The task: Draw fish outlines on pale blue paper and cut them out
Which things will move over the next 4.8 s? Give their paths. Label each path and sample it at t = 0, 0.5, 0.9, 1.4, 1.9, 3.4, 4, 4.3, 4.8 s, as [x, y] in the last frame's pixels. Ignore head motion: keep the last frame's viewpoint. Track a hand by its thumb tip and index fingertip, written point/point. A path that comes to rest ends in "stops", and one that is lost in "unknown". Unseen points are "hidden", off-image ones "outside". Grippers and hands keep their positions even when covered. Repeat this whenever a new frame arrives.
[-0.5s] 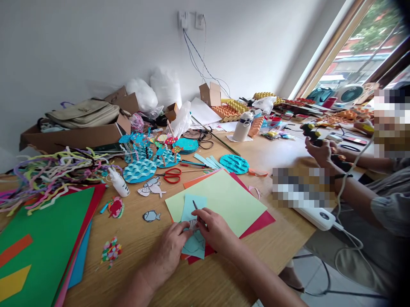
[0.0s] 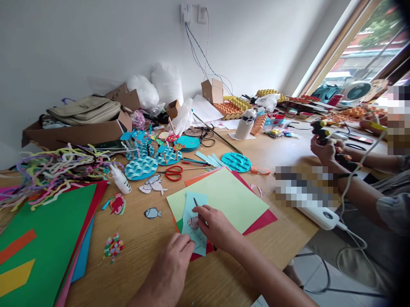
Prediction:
black-tipped pen: [199, 211] [197, 209] [197, 208] [196, 208] [209, 212] [205, 214] stops
left hand: [180, 249]/[195, 248] [186, 247]/[200, 239] [188, 237]/[200, 230] [194, 245]/[200, 230] [196, 245]/[199, 230] [197, 251]/[199, 231] stops
right hand: [201, 219]/[191, 212] [200, 218]/[190, 212] [200, 218]/[189, 212] [200, 218]/[188, 213] [196, 214]/[193, 212] [200, 224]/[194, 226] stops

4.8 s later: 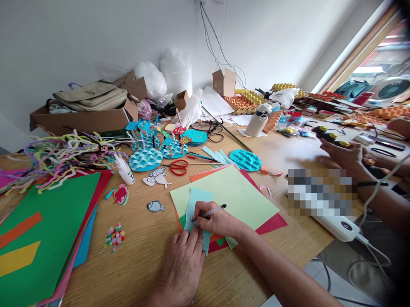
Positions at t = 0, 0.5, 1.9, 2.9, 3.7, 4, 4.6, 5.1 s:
black-tipped pen: [209, 212] [209, 212] [209, 212] [209, 210] [212, 209] [213, 209] [216, 209] [217, 209]
left hand: [200, 248]/[203, 228] [198, 246]/[203, 229] [196, 245]/[203, 229] [195, 241]/[202, 229] [195, 238]/[202, 225] stops
right hand: [201, 221]/[196, 221] [200, 220]/[195, 220] [201, 220]/[195, 219] [200, 218]/[196, 217] [202, 217]/[198, 216] [204, 216]/[200, 215] [207, 216]/[203, 215] [210, 216]/[205, 214]

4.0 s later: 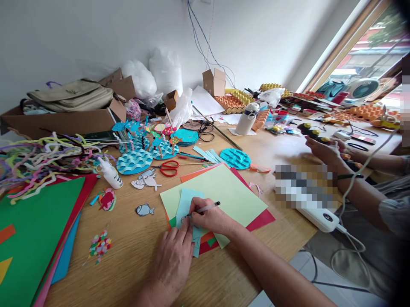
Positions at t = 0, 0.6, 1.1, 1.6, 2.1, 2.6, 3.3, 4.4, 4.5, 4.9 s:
black-tipped pen: [204, 209] [207, 209] [208, 209] [209, 209] [209, 212] [209, 212] [210, 213] stops
left hand: [186, 240]/[193, 227] [186, 239]/[192, 225] [186, 238]/[192, 224] [189, 234]/[193, 221] stops

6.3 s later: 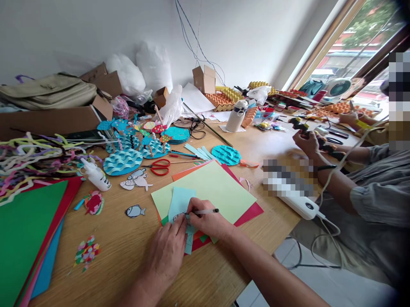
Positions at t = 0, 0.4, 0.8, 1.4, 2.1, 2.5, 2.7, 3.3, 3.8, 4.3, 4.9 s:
black-tipped pen: [202, 212] [204, 215] [206, 219] [206, 220] [206, 218] [206, 219] [206, 219] [209, 215] [211, 217] [210, 222] [210, 221]
left hand: [181, 232]/[186, 218] [180, 232]/[187, 219] [180, 232]/[187, 219] [179, 231]/[187, 219] [179, 232]/[188, 219] [180, 232]/[187, 219] [179, 232]/[186, 219] [180, 232]/[185, 219] [180, 231]/[187, 219] [180, 230]/[186, 219] [173, 229]/[187, 217]

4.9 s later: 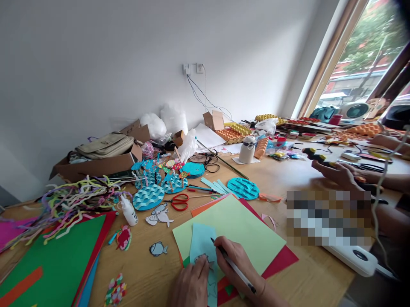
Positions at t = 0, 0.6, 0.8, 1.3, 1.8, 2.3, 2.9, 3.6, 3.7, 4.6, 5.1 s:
black-tipped pen: [233, 265] [233, 249] [233, 252] [232, 263] [232, 263] [231, 265] [231, 263] [234, 265] [236, 265] [236, 266] [237, 268]
right hand: [219, 248]/[216, 250] [221, 252]/[219, 252] [222, 258]/[219, 255] [218, 264]/[217, 263] [218, 263]/[216, 263] [217, 264]/[215, 265] [220, 267]/[217, 266] [224, 266]/[220, 266] stops

